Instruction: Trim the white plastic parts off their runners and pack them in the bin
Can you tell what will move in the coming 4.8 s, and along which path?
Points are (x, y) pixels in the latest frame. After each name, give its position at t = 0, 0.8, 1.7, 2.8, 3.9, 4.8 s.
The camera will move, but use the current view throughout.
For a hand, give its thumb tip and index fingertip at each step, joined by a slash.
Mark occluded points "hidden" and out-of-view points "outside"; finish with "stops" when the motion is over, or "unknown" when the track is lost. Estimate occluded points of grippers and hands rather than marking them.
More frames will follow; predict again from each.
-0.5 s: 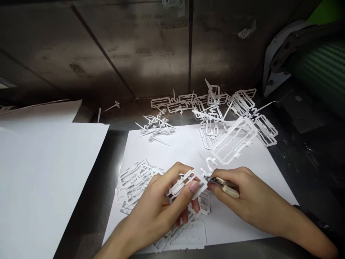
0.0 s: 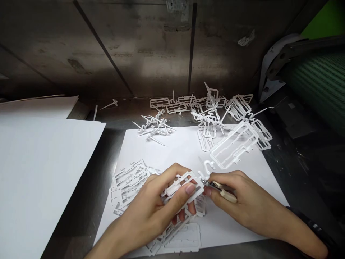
cream-handled side cutters: (221, 190) (220, 191) (219, 193) (215, 193) (193, 155) (220, 157)
white plastic frame: (183, 190) (184, 191) (184, 193) (181, 190) (147, 196) hidden
white plastic frame: (234, 145) (234, 151) (230, 153) (197, 156) hidden (200, 165)
white curved plastic runner: (206, 168) (207, 172) (206, 173) (190, 168) (179, 153) (202, 135)
left hand: (198, 191)/(197, 190) (200, 191)/(197, 193) (199, 186)/(199, 198) (198, 191)/(194, 202) (163, 189)/(165, 180) (163, 173)/(171, 157)
right hand: (206, 188)/(211, 205) (206, 191)/(214, 206) (202, 196)/(215, 214) (200, 192)/(222, 209) (202, 155)/(187, 146) (205, 165)/(210, 162)

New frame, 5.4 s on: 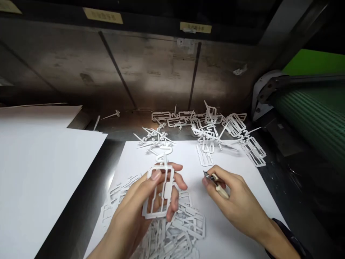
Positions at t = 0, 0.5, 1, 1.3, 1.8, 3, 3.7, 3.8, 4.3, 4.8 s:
cream-handled side cutters: (217, 184) (252, 147) (245, 152) (238, 156) (248, 160) (219, 200) (222, 212) (219, 211) (219, 212) (213, 209)
white plastic frame: (158, 191) (160, 193) (164, 197) (172, 194) (175, 197) (184, 201) (185, 209) (184, 209) (184, 210) (181, 207)
white curved plastic runner: (163, 153) (166, 152) (172, 157) (185, 164) (176, 158) (202, 178) (207, 187) (206, 188) (205, 190) (198, 187)
left hand: (164, 169)/(180, 170) (155, 163)/(178, 170) (169, 164)/(179, 176) (199, 190)/(183, 195) (156, 164)/(193, 184) (198, 197)/(200, 210) (202, 206)/(212, 224) (202, 206)/(210, 221) (201, 209)/(204, 225) (199, 207)/(199, 223)
right hand: (206, 179)/(211, 189) (240, 142)/(240, 146) (231, 149)/(234, 157) (231, 155)/(234, 155) (228, 162)/(231, 177) (208, 201)/(220, 215) (202, 215)/(212, 237) (201, 214)/(208, 234) (201, 214)/(210, 232) (201, 209)/(213, 228)

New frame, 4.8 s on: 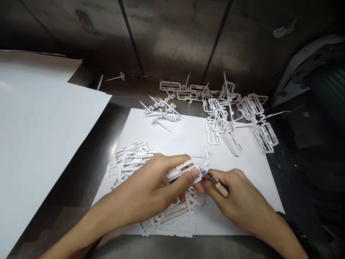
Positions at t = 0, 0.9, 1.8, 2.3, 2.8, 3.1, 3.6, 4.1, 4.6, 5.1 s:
cream-handled side cutters: (215, 181) (230, 142) hidden hidden outside outside (258, 148) (258, 147) (289, 154) (296, 155)
white plastic frame: hidden hidden hidden hidden (168, 256) (194, 216) (174, 153) (178, 156) (195, 188) (199, 186)
white plastic frame: hidden hidden hidden hidden hidden (308, 166) (178, 67) (189, 74) (258, 129) (262, 126)
white curved plastic runner: hidden hidden hidden hidden (226, 251) (222, 182) (173, 116) (180, 119) (212, 160) (214, 158)
left hand: (204, 175)/(201, 190) (175, 215)/(192, 186) unknown
right hand: (203, 180)/(211, 197) (234, 149)/(231, 145) unknown

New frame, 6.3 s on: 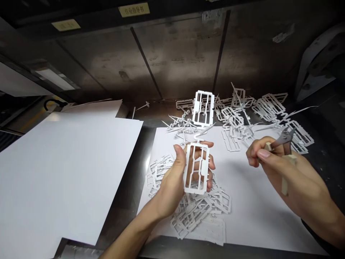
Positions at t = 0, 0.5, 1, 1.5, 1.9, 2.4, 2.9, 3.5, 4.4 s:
cream-handled side cutters: (284, 150) (288, 152) (314, 156) (332, 153) (313, 143) (249, 172) (242, 179) hidden (238, 168)
white plastic frame: (196, 168) (195, 169) (208, 195) (212, 195) (207, 187) (200, 163) (203, 168) (207, 176) (194, 184)
white plastic frame: (203, 109) (212, 107) (266, 146) (273, 149) (256, 133) (244, 121) (252, 133) (258, 145) hidden
white curved plastic runner: (200, 135) (203, 136) (236, 171) (241, 173) (229, 162) (218, 146) (226, 153) (231, 161) (221, 168)
left hand: (180, 142)/(214, 147) (188, 140)/(216, 148) (216, 160)/(235, 198) (222, 162)/(238, 211) (215, 157)/(230, 195) (218, 161)/(214, 169) (219, 167)/(217, 177) (222, 178)/(221, 186) (209, 191)/(206, 186)
right hand: (260, 150)/(256, 157) (264, 150)/(255, 158) (283, 146)/(268, 149) (342, 138)/(287, 157) (313, 126)/(286, 138) (233, 170)/(239, 183) (231, 179)/(235, 189) unknown

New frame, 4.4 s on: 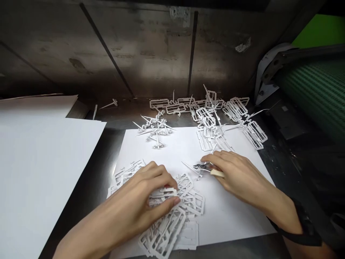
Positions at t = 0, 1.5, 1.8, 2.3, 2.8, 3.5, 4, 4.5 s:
cream-handled side cutters: (209, 169) (215, 176) (212, 183) (215, 190) (212, 191) (200, 179) outside outside
white plastic frame: hidden (174, 181) (176, 183) (178, 188) (177, 188) outside outside outside
white curved plastic runner: (194, 171) (188, 153) (196, 160) (200, 169) (199, 171) hidden hidden hidden
left hand: (178, 199)/(176, 194) (189, 170)/(201, 178) (196, 182)/(202, 197) (197, 187)/(199, 209) (197, 192)/(197, 211) unknown
right hand: (218, 168)/(202, 161) (200, 174)/(208, 187) (199, 184)/(205, 197) (197, 192)/(204, 208) (198, 190)/(210, 210) (187, 184)/(184, 173) unknown

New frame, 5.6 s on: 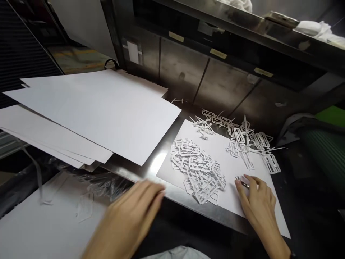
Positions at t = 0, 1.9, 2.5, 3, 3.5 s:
white plastic frame: (85, 206) (85, 206) (85, 206) (85, 206) outside
right hand: (238, 181)/(244, 177) outside outside outside outside

